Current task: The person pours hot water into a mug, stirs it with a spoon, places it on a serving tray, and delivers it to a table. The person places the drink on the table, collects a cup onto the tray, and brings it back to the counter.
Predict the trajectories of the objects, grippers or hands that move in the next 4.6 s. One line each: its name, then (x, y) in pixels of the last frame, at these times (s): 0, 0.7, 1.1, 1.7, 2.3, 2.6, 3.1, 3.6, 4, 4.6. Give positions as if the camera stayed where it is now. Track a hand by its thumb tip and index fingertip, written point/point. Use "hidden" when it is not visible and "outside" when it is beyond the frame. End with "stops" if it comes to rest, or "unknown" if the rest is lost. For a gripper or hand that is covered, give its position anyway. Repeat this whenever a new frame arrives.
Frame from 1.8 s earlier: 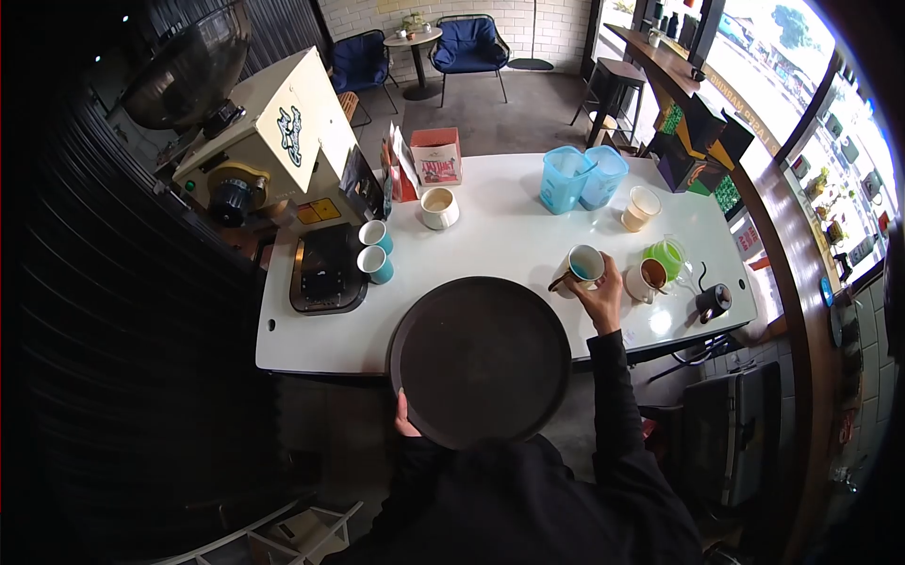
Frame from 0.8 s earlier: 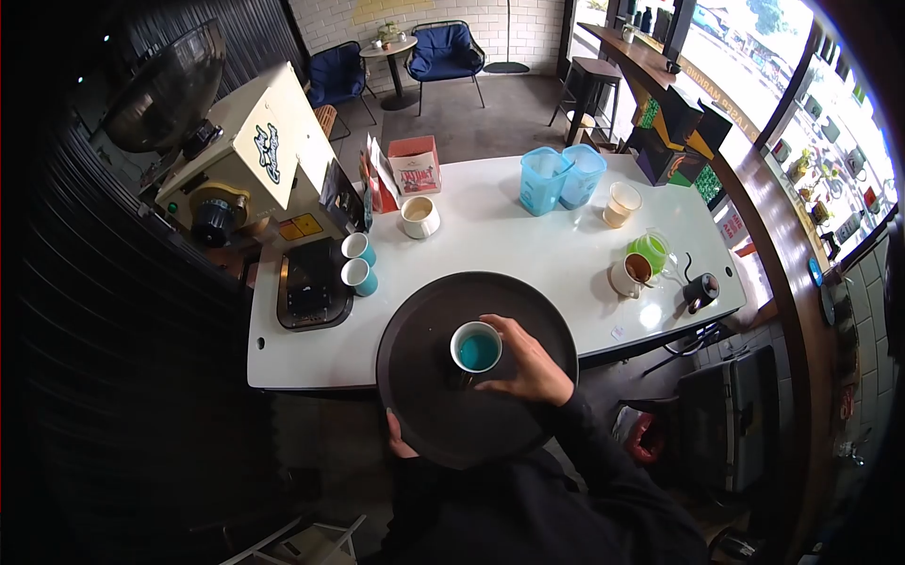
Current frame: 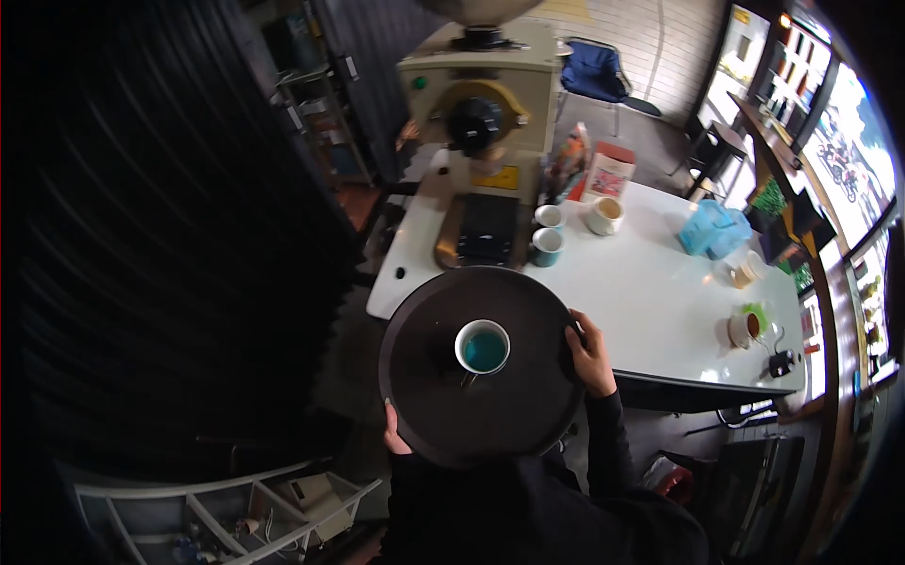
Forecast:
round dark serving tray: (481, 367) (346, 332) (296, 273) (267, 216) (311, 181) (346, 150) (395, 128) (444, 92) (477, 71) (519, 52)
white gold-handled mug of blue drink: (482, 349) (353, 307) (305, 254) (277, 201) (324, 171) (355, 145) (400, 125) (451, 91) (486, 70) (525, 51)
left hand: (386, 404)/(408, 394) (286, 384)/(298, 372) (243, 319)/(254, 311) (226, 231)/(237, 222) (279, 175)/(292, 178) (322, 145)/(329, 149) (374, 125)/(379, 131) (431, 83)/(430, 91) (463, 63)/(459, 74) (496, 48)/(491, 56)
right hand: (565, 327)/(565, 312) (408, 275)/(416, 260) (347, 228)/(357, 219) (312, 198)/(323, 191) (344, 183)/(356, 177) (372, 153)/(383, 150) (413, 121)/(420, 120) (461, 95)/(467, 95) (498, 73)/(504, 74) (546, 52)/(548, 53)

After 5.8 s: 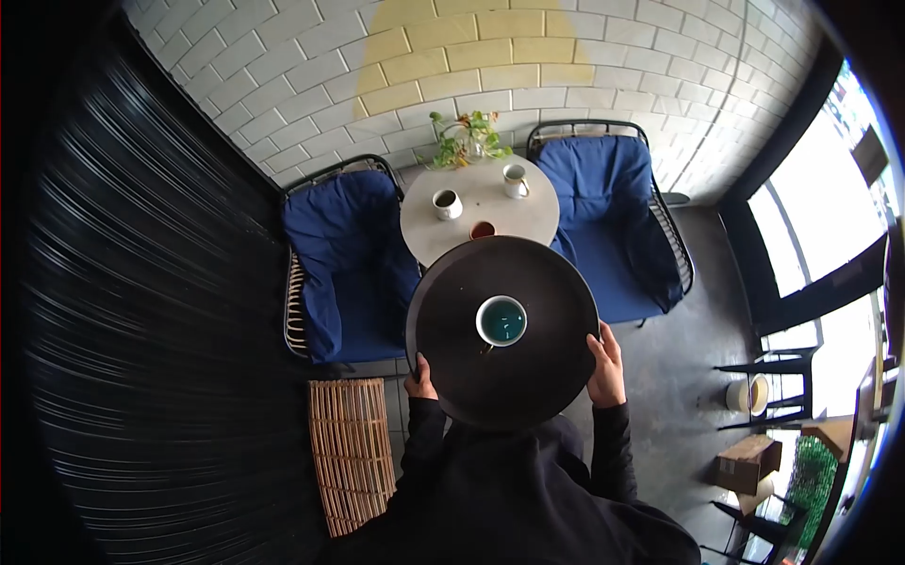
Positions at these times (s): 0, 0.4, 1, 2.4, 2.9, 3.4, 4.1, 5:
round dark serving tray: (502, 333) (463, 268) (425, 234) (442, 214) (414, 230) (406, 235) (408, 247) (404, 258)
white gold-handled mug of blue drink: (501, 321) (454, 263) (416, 235) (430, 157) (497, 134) (521, 176) (516, 182) (516, 182)
white mug with gold handle: (515, 179) (515, 179) (517, 180) hidden (480, 192) (480, 192) (480, 192) (485, 199)
left hand: (421, 352)/(429, 359) (397, 294)/(401, 305) (364, 253)/(369, 264) (380, 218)/(387, 232) (354, 236)/(358, 249) (350, 245)/(350, 258) (350, 262)/(348, 269) (346, 273)/(337, 280)
right hand: (591, 336)/(589, 315) (542, 221)/(533, 220) (507, 185)/(525, 165) (430, 173)/(429, 141) (486, 142)/(502, 121) (507, 178)/(532, 170) (507, 218)/(528, 210) (496, 210)/(499, 216)

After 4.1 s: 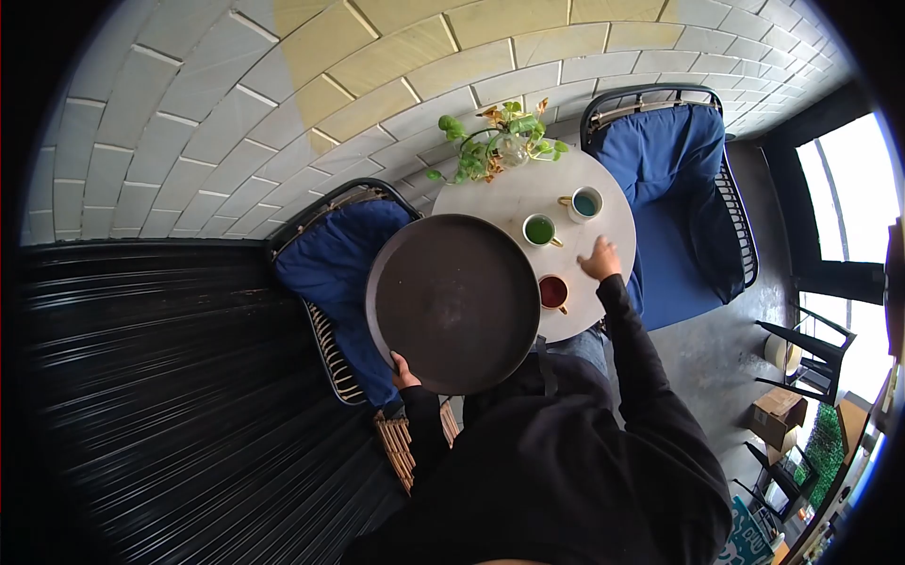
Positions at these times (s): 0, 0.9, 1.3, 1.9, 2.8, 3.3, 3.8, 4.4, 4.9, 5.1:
round dark serving tray: (452, 304) (450, 314) (468, 322) (686, 397) (761, 457) (809, 403) (795, 376) (755, 390) (765, 396) (770, 395)
white mug with gold handle: (539, 230) (546, 237) (604, 275) (742, 439) (792, 479) (840, 443) (832, 409) (805, 369) stops
left hand: (393, 353)/(390, 349) (391, 362)/(381, 362) (401, 360)/(402, 357) (644, 373)/(634, 368) (772, 423)/(760, 419) (815, 376)/(800, 374) (793, 376)/(774, 376) (746, 384)/(732, 391) (758, 387)/(747, 394) (764, 386)/(753, 393)
right hand: (576, 259)/(600, 240) (559, 244)/(563, 249) (614, 289)/(613, 295) (728, 445)/(722, 449) (775, 482)/(773, 484) (826, 447)/(822, 451) (823, 416)/(815, 422) (800, 374)/(795, 378) stops

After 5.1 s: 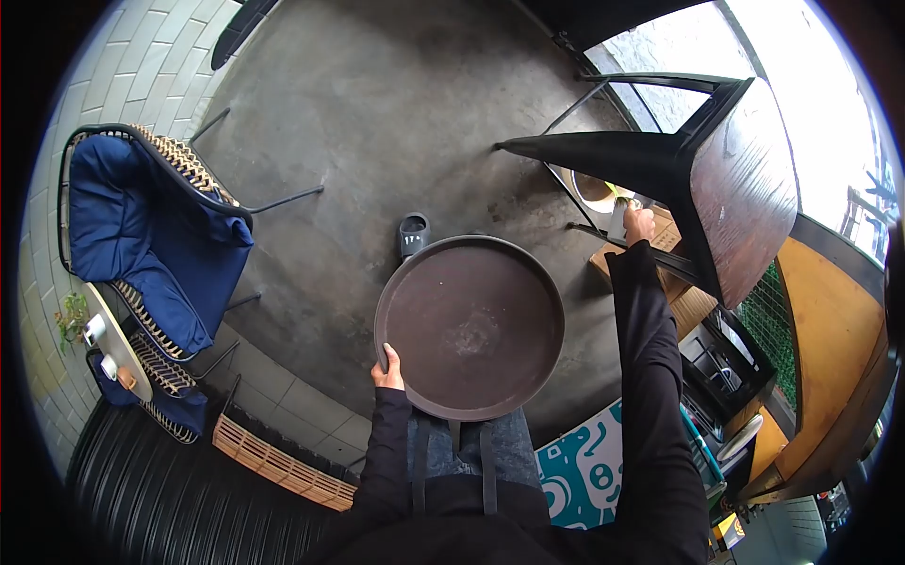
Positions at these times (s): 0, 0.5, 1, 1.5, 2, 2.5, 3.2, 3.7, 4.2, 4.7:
round dark serving tray: (470, 328) (467, 330) (467, 338) (507, 495) outside outside outside outside outside outside
white mug with gold handle: (621, 218) (623, 209) (622, 280) (560, 518) outside outside outside outside outside outside
left hand: (387, 343)/(394, 349) (388, 344)/(392, 347) (381, 337)/(385, 336) (432, 435)/(427, 413) (492, 545)/(481, 529) outside outside outside outside outside
right hand: (629, 201)/(637, 213) (632, 191)/(638, 205) (641, 288)/(626, 313) (531, 528)/(516, 527) outside outside outside outside outside outside

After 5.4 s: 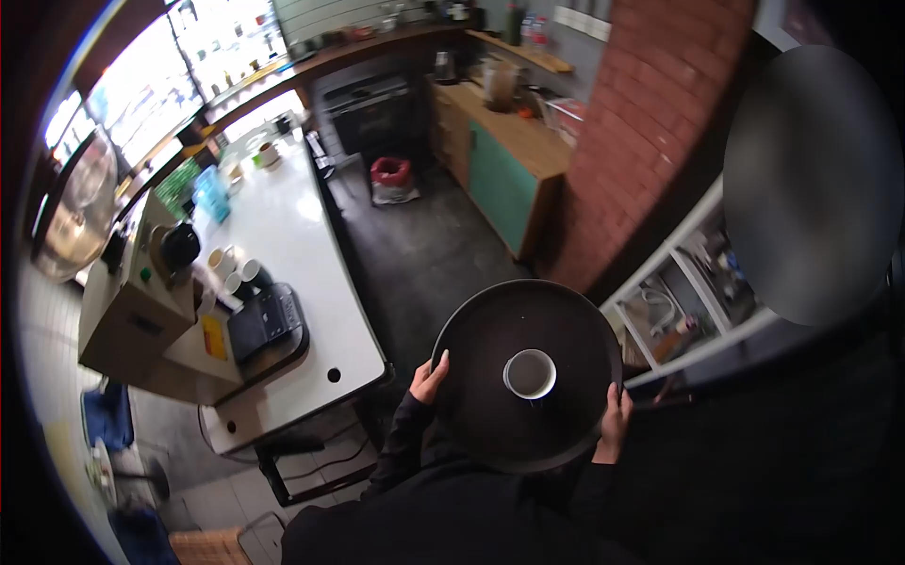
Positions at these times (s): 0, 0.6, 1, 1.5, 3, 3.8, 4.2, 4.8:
round dark serving tray: (527, 376) (499, 220) (477, 177) (496, 145) (515, 130) stops
white mug with gold handle: (529, 374) (501, 215) (478, 174) (496, 146) (525, 127) (388, 116) (304, 166) (255, 217)
left hand: (443, 360)/(451, 370) (440, 212)/(444, 221) (431, 174)/(434, 182) (457, 143)/(459, 151) (474, 149)/(474, 160) (371, 139)/(371, 143) (305, 184)/(299, 187) (271, 232)/(267, 239)
right hand: (613, 384)/(604, 386) (572, 228)/(568, 235) (537, 179)/(542, 189) (540, 151)/(546, 160) (523, 137)/(524, 141) (393, 125)/(400, 131) (317, 168)/(329, 171) (264, 215)/(280, 217)

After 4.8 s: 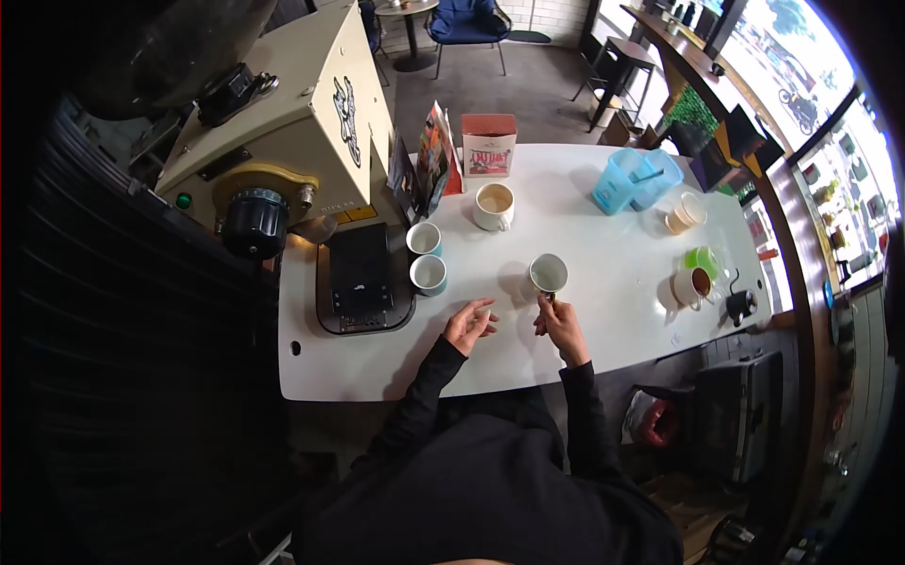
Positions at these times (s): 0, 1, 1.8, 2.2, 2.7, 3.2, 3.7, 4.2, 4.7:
white mug with gold handle: (547, 275) (541, 199) stops
small teal cup with white interior: (428, 275) (427, 272) (426, 275) (437, 280) (521, 301) (560, 296) (546, 299) stops
small teal cup with white interior: (424, 242) (424, 242) (424, 239) (445, 245) (552, 277) (598, 295) stops
left hand: (487, 314)/(491, 300) (437, 284)/(415, 271) (452, 269)/(405, 238) (463, 278)/(420, 241) (541, 312)/(529, 263) (573, 314)/(583, 269) (565, 318)/(570, 269) (609, 340)/(621, 300) (602, 312)/(613, 279)
right hand: (542, 295)/(538, 320) (535, 218)/(541, 239) (442, 254)/(430, 216) (453, 269)/(444, 227) (544, 299)/(558, 262) (580, 314)/(607, 285) (600, 342)/(622, 327) (649, 366)/(658, 361) (736, 328)/(732, 328)

